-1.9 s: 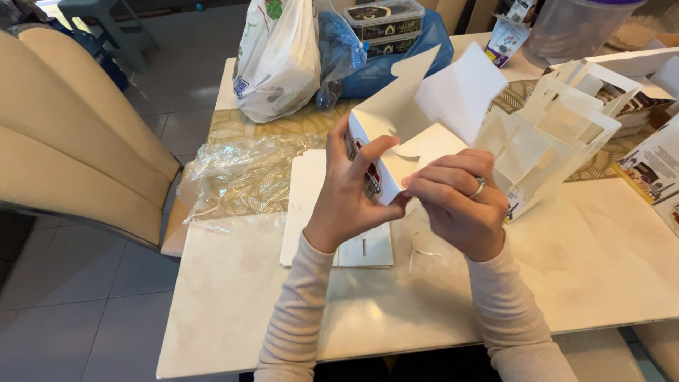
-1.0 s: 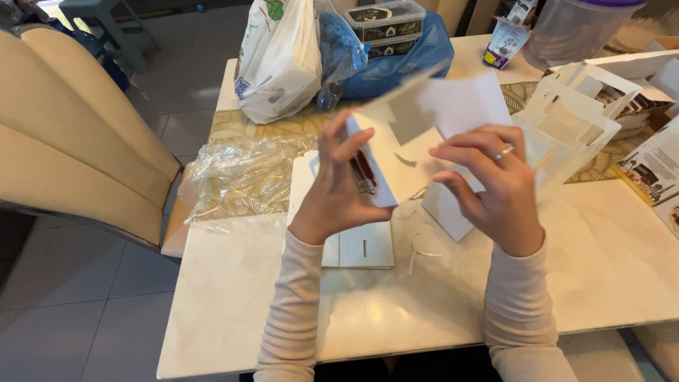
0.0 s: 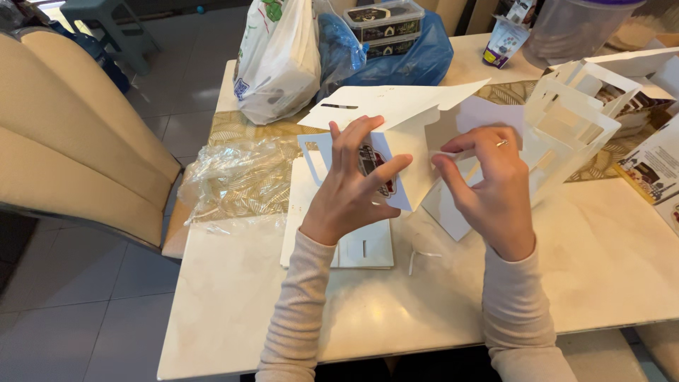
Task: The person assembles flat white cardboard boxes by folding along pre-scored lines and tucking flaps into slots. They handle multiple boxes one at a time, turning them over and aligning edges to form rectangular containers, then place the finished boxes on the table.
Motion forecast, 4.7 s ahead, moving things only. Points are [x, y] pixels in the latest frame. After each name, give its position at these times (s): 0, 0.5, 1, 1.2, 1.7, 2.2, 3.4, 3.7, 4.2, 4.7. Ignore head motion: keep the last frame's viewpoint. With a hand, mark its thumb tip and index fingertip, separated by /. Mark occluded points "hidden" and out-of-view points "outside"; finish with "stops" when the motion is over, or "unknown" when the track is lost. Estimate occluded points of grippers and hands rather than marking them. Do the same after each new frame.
white cardboard box with printed label: [403, 149] [401, 149] [400, 146] [407, 149] [414, 189] [382, 183] [368, 208] [396, 195] [402, 191] [403, 185]
left hand: [400, 208]/[407, 159] [403, 205]/[405, 158] [401, 199]/[400, 159] [407, 207]/[407, 161] [368, 201]/[366, 133] [356, 163]/[356, 112] [327, 242]/[337, 120] [378, 248]/[369, 151] [403, 244]/[404, 163] [399, 230]/[386, 147]
right hand: [437, 161]/[449, 151] [453, 158]/[450, 142] [443, 155]/[449, 150] [435, 155]/[434, 141] [492, 179]/[476, 114] [430, 164]/[421, 119] [427, 200]/[432, 199] [441, 200]/[440, 171] [431, 189]/[428, 174] [421, 172]/[437, 156]

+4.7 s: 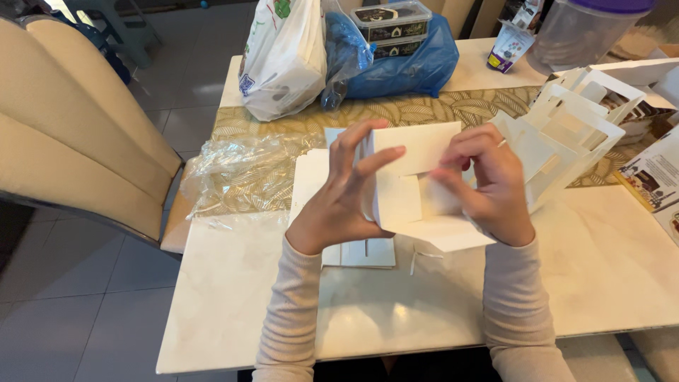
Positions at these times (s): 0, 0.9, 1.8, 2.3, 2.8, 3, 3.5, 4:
white cardboard box with printed label: [412, 186] [392, 179] [385, 171] [406, 175] [404, 185] stops
left hand: [406, 231]/[398, 148] [408, 185]/[382, 109] [375, 181]/[361, 129] [398, 222]/[408, 153] [400, 238]/[428, 172] [404, 242]/[434, 179] [401, 241]/[432, 177] [399, 239]/[429, 175]
right hand: [430, 173]/[447, 158] [412, 165]/[418, 160] [431, 157]/[447, 149] [443, 157]/[444, 141] [442, 164]/[443, 159] [446, 166]/[450, 162] stops

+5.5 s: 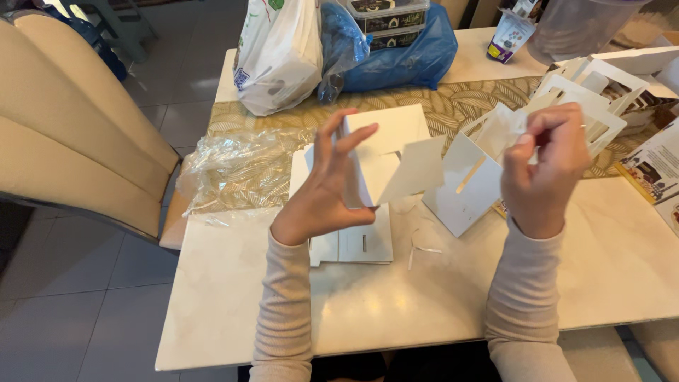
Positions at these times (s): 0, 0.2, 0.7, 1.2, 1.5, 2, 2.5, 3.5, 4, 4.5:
white cardboard box with printed label: [384, 157] [381, 145] [388, 146] [388, 146] [391, 149] [385, 146] [390, 143] [396, 148] [451, 145] [476, 143]
left hand: [374, 216]/[374, 127] [370, 208]/[354, 116] [378, 204]/[369, 133] [382, 209]/[384, 143] [387, 208]/[387, 144] [389, 203]/[391, 146] [396, 208]/[399, 148] [316, 121]/[355, 108] [389, 183]/[426, 186] [402, 177]/[408, 172]
right hand: [525, 133]/[529, 136] [481, 148]/[477, 136] [442, 152]/[444, 146] [435, 158]/[441, 158] [435, 161]/[443, 163] [434, 157]/[440, 148] [435, 151]/[443, 145] [489, 190]/[461, 103] [475, 176]/[483, 157] [501, 166]/[506, 157]

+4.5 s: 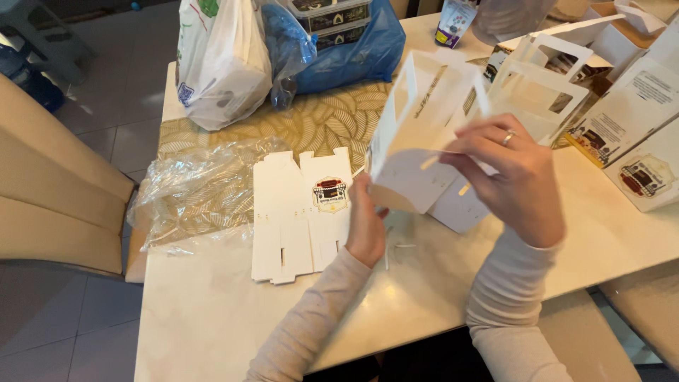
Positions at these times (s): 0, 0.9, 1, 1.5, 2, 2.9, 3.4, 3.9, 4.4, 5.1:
white cardboard box with printed label: [426, 136] [410, 132] [397, 135] stops
white cardboard box with printed label: [308, 212] [308, 212] [308, 212] [307, 214] [310, 213] [312, 208] [325, 194] [340, 187] [382, 177] [342, 156]
flat white cardboard box blank: hidden hidden hidden hidden hidden [309, 213] [316, 200] [333, 195] [294, 213] [272, 229]
left hand: [361, 178]/[368, 172] [379, 194]/[377, 180] [365, 193]/[355, 177] [273, 191]/[255, 196] [265, 188]/[254, 193] [262, 175]/[259, 179] [298, 165]/[299, 158] [346, 182]/[334, 159] [260, 185]/[239, 162] [330, 160]/[314, 131]
right hand: [449, 159]/[452, 150] [428, 140]/[434, 120] [425, 128]/[431, 111] [333, 211]/[350, 202] [334, 212]/[355, 207] [336, 207]/[357, 204] [324, 188]/[331, 178] [342, 153]/[337, 155] [400, 135]/[392, 137] [350, 149]/[335, 134]

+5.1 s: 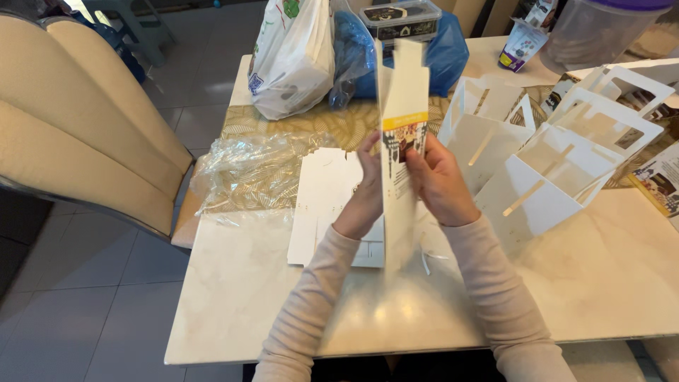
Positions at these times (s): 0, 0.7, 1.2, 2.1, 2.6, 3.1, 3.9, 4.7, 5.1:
white cardboard box with printed label: [403, 154] [388, 144] [395, 137] [388, 178] [376, 193] [361, 171] [417, 158] [380, 169] [381, 187]
left hand: [391, 155]/[378, 127] [361, 147]/[361, 147] [317, 153]/[354, 134] [366, 154]/[382, 152] [360, 180]/[365, 181] [312, 147]/[307, 133] [387, 231]/[330, 102] [341, 210]/[360, 175] [343, 199]/[370, 148]
right hand: [412, 148]/[398, 132] [431, 140]/[425, 150] [468, 127]/[455, 123] [386, 168]/[404, 140] [381, 200]/[381, 194] [382, 195]/[383, 188] [413, 222]/[427, 210] [486, 189]/[501, 107] [420, 214]/[421, 174]

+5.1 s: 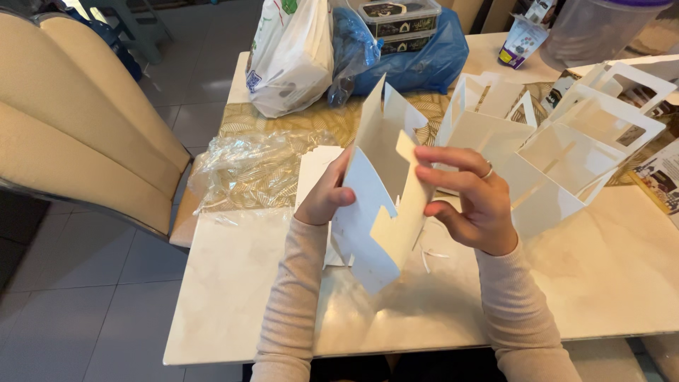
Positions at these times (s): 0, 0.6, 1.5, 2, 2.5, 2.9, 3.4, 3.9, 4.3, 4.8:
white cardboard box with printed label: [382, 186] [386, 186] [375, 188] [392, 197] [421, 135] [423, 136] [409, 143] [405, 174] [403, 200] [430, 188]
left hand: [343, 198]/[371, 146] [329, 194]/[364, 158] [324, 155]/[366, 151] [359, 157]/[381, 140] [408, 206]/[343, 107] [404, 201]/[352, 110] [385, 199]/[337, 108] [381, 223]/[359, 115] [345, 212]/[363, 125] [407, 222]/[385, 132]
right hand: [421, 213]/[422, 172] [426, 183]/[412, 162] [406, 189]/[417, 172] [417, 201]/[426, 196] [436, 175]/[445, 165] [439, 163]/[448, 162] [443, 168]/[452, 167] [457, 182]/[476, 134] [470, 197]/[483, 152] [495, 155]/[506, 158]

